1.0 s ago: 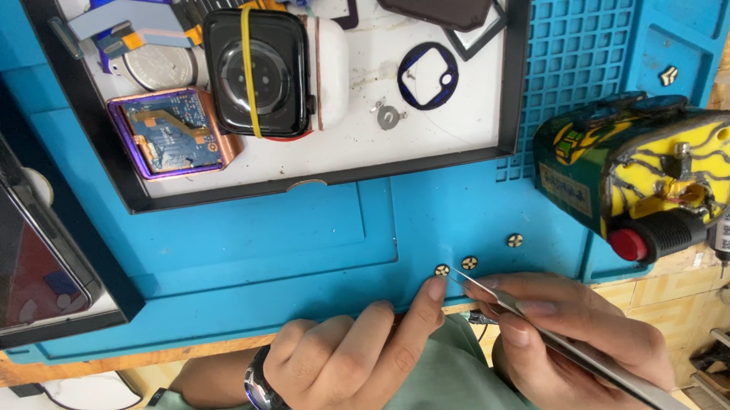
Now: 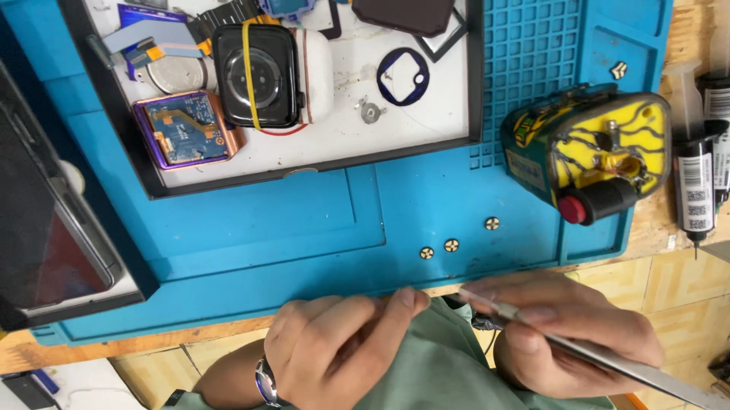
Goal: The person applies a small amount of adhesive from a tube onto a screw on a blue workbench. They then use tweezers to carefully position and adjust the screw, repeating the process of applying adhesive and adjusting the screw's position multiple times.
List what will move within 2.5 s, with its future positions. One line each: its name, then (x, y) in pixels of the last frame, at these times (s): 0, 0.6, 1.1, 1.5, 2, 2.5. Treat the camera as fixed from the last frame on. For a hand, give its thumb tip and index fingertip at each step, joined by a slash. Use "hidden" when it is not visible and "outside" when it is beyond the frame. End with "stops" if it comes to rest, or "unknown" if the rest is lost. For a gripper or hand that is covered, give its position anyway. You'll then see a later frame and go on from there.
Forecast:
metal tweezers: (605, 358) (637, 352) (644, 357) (612, 348) (565, 314) (568, 321)
left hand: (417, 297)/(410, 295) (448, 305)/(447, 272) (433, 288)/(432, 272) (418, 290)/(411, 269) (418, 289)/(411, 263) (405, 283)/(407, 259)
right hand: (484, 333)/(503, 314) (544, 305)/(546, 291) (550, 315)/(559, 291) (518, 303)/(534, 284) (488, 293)/(493, 271) (496, 300)/(520, 272)

